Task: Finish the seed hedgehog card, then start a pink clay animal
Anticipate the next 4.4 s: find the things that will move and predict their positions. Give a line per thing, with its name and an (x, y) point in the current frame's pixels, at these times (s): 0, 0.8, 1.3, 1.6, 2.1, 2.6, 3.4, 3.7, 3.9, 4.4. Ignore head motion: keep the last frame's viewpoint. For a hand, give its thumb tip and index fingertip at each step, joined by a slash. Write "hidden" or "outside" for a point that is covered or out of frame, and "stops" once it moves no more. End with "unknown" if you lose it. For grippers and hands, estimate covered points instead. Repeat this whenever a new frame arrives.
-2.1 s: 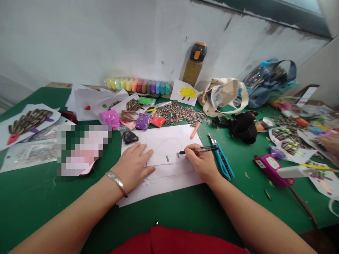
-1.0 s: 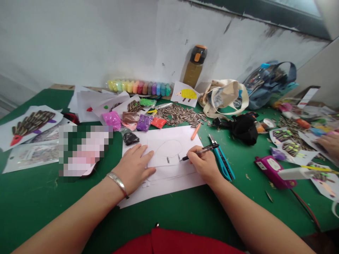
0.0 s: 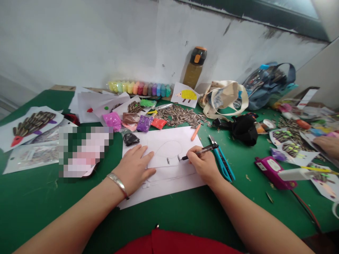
black pen: (200, 152) (207, 148) (201, 155) (196, 148) stops
left hand: (153, 169)/(153, 154) (153, 168)/(153, 154) (152, 168)/(153, 154) (151, 168)/(153, 154) (151, 169)/(152, 155) (151, 167)/(152, 157) (133, 143)/(137, 138) (133, 143)/(138, 138) (135, 143)/(138, 140) (137, 146)/(140, 141)
right hand: (189, 153)/(189, 159) (198, 145)/(194, 138) (210, 156)/(195, 140) (212, 155)/(193, 143) (195, 149)/(180, 146) (186, 149)/(178, 149) (178, 147)/(170, 147) (167, 144)/(163, 146) (154, 123)/(150, 128) (113, 118)/(116, 117)

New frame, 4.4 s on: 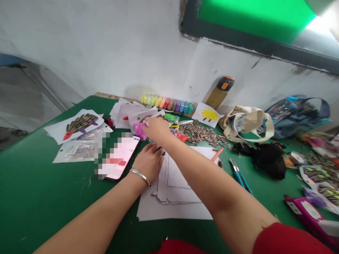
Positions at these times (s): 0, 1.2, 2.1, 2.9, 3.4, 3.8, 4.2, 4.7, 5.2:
bag of pink clay: (140, 130) (187, 160) (182, 162) (181, 164) (183, 168) (185, 168) (181, 173) (181, 164) (181, 158)
left hand: (162, 156)/(164, 152) (190, 155)/(186, 154) (182, 161)/(175, 146) (185, 174)/(184, 157) (188, 177)/(186, 159) (187, 171)/(185, 169) (183, 170)/(181, 177) (177, 168)/(177, 173) (183, 170)/(182, 159)
right hand: (146, 127)/(147, 126) (204, 152)/(199, 161) (190, 163)/(194, 169) (193, 165)/(193, 173) (193, 170)/(196, 176) (184, 175)/(186, 184) (182, 179)/(184, 190) (193, 170)/(194, 177) (191, 167)/(189, 172)

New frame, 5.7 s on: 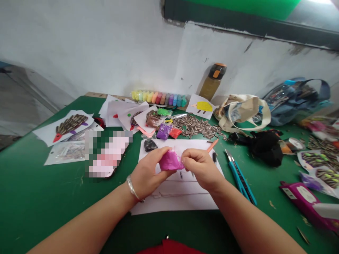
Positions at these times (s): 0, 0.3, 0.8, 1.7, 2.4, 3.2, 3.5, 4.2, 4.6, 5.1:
bag of pink clay: (171, 161) (170, 161) (171, 163) (171, 161) (172, 165) (171, 173) (169, 166) (166, 169) (163, 168) (163, 165)
piece of pink clay: hidden hidden hidden hidden hidden hidden hidden hidden (185, 162) (196, 149)
left hand: (174, 169)/(172, 149) (172, 166)/(172, 154) (166, 166)/(167, 171) (171, 164)/(172, 168) (174, 169)/(171, 178) (177, 164)/(168, 180) (174, 157)/(169, 169) (175, 161)/(170, 165) (174, 159)/(170, 163) (170, 153)/(168, 156)
right hand: (182, 162)/(183, 167) (185, 160)/(185, 165) (182, 163)/(184, 169) (181, 164)/(179, 164) (180, 170)/(175, 165) (181, 168)/(176, 167) (176, 168)/(174, 160) (173, 174)/(174, 165) (176, 167)/(182, 163) (191, 150)/(192, 139)

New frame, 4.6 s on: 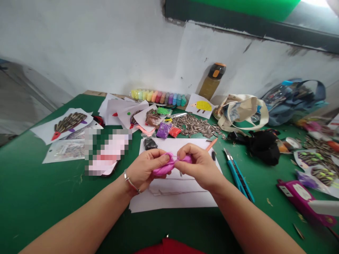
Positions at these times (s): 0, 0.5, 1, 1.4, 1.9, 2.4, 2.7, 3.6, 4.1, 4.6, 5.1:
bag of pink clay: (163, 166) (163, 163) (163, 167) (151, 150) (153, 144) (154, 148) stops
piece of pink clay: (185, 160) (196, 147) (185, 164) (196, 152) (193, 150) (197, 151) (178, 165) (176, 167) (175, 165) (176, 168) (177, 168)
left hand: (174, 157)/(170, 161) (170, 151)/(168, 154) (175, 156)/(169, 159) (158, 140)/(156, 143) (159, 145)/(158, 135) (166, 148)/(167, 145) (170, 141)/(185, 152) (182, 152)/(189, 157) (176, 150)/(184, 154) (184, 153)/(187, 159) (179, 151)/(189, 155)
right hand: (176, 165)/(182, 161) (191, 148)/(192, 138) (175, 170)/(178, 169) (193, 149)/(198, 149) (192, 140)/(188, 145) (186, 149)/(186, 143) (172, 168)/(167, 151) (178, 167)/(174, 168) (183, 168)/(175, 164) (183, 166)/(177, 164) (184, 168)/(174, 161)

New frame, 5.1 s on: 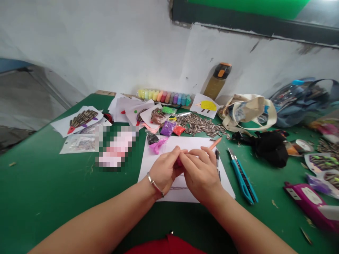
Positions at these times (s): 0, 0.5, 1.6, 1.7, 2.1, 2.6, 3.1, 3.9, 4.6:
piece of pink clay: (179, 162) (175, 152) (188, 158) (188, 158) (186, 161) (187, 158) (187, 154) (187, 161) (189, 155)
left hand: (181, 146)/(191, 151) (173, 141)/(181, 143) (193, 156)/(194, 156) (194, 160)/(195, 157) (194, 160)/(189, 162) (191, 159)/(186, 159) (190, 155)/(185, 157) (193, 160)/(186, 164) (193, 160)/(189, 159)
right hand: (186, 163)/(177, 155) (189, 160)/(185, 147) (190, 153)/(187, 149) (189, 153)/(188, 152) (188, 155)/(189, 160) (189, 153)/(186, 152) (185, 158)/(184, 161) (189, 155)/(190, 162) (189, 158)/(190, 154)

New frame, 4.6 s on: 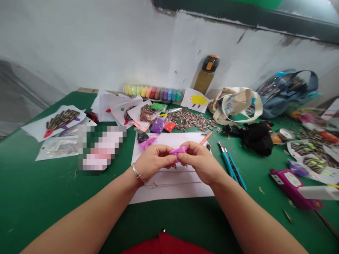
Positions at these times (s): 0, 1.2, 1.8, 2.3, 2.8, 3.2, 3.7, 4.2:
piece of pink clay: (179, 152) (178, 151) (177, 147) (178, 150) (181, 155) (180, 154) (180, 159) (179, 158)
left hand: (182, 157)/(180, 156) (179, 150)/(177, 156) (178, 148)/(175, 153) (178, 151)/(176, 154) (181, 157)/(178, 148) (177, 153)/(174, 150) (180, 157)/(180, 156) (181, 155)/(177, 155)
right hand: (178, 155)/(180, 150) (178, 150)/(178, 154) (175, 152)/(177, 155) (189, 139)/(177, 142) (186, 149)/(189, 149) (186, 150)/(188, 152) (183, 152)/(180, 156) (181, 153)/(179, 158)

